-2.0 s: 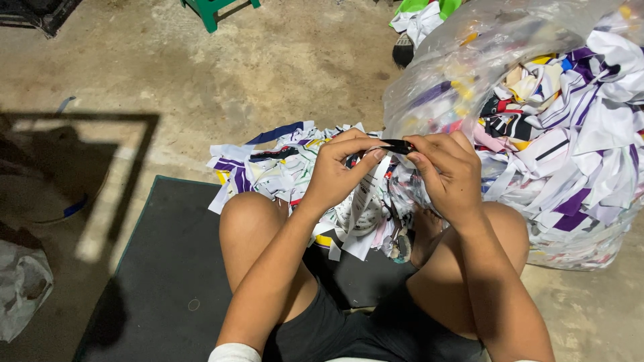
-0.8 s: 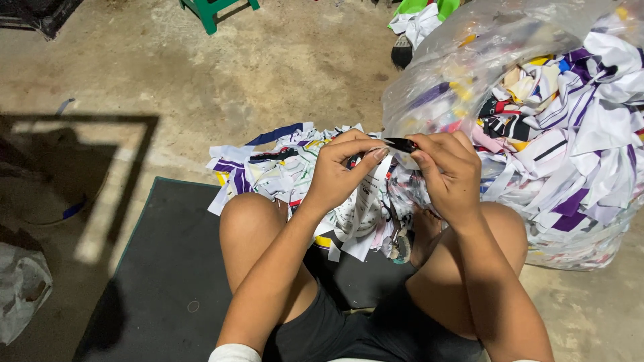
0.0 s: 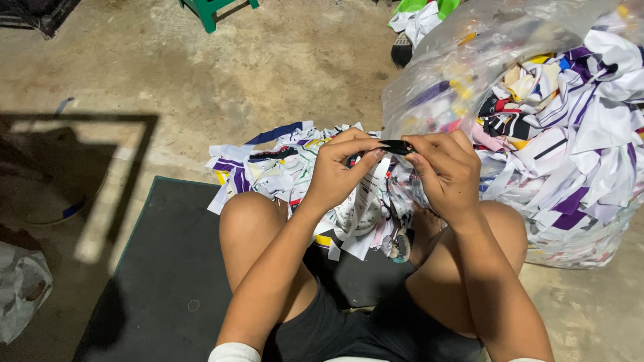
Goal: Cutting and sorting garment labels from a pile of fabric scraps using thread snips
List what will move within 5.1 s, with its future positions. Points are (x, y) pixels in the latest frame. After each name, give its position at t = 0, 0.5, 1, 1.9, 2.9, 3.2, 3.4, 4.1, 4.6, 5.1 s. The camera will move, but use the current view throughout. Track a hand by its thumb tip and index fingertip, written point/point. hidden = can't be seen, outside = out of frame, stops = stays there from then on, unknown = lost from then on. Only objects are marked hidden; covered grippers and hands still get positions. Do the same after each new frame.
white printed garment label strip: (377, 178) (379, 178) (378, 179) (377, 181) (384, 179) (393, 170) (395, 174) (388, 170) (392, 166) (395, 168)
thread snips with black blades: (401, 147) (405, 146) (401, 148) (431, 138) (439, 152) (447, 138) (449, 133) (428, 134) (439, 144) (435, 147)
left hand: (382, 151)/(387, 144) (385, 153)/(391, 146) (384, 153)/(390, 148) (386, 153)/(392, 146) (377, 147)/(390, 141) (392, 180)/(392, 131) (397, 190)/(407, 146) (393, 178)/(399, 157) (395, 189)/(400, 173) (400, 194)/(407, 179)
right hand: (409, 151)/(404, 136) (415, 148)/(407, 137) (408, 152)/(403, 137) (437, 147)/(414, 138) (403, 156)/(407, 156) (414, 145)/(419, 150) (416, 141)/(418, 147) (399, 142)/(402, 148) (403, 149)/(408, 149) (401, 151)/(403, 147)

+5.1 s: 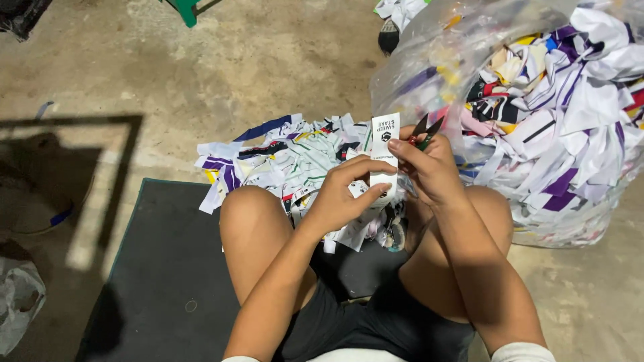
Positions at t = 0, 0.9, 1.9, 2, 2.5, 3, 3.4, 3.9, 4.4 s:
white printed garment label strip: (384, 159) (351, 166) (361, 178) stops
thread snips with black blades: (424, 136) (410, 149) (394, 168) (394, 166) (391, 166) stops
left hand: (389, 186)/(396, 170) (356, 170)/(359, 149) (370, 178)/(374, 152) stops
right hand: (389, 141)/(392, 137) (394, 153)/(399, 145) (393, 173)/(400, 169) (393, 170)/(402, 166) (390, 167)/(404, 169) stops

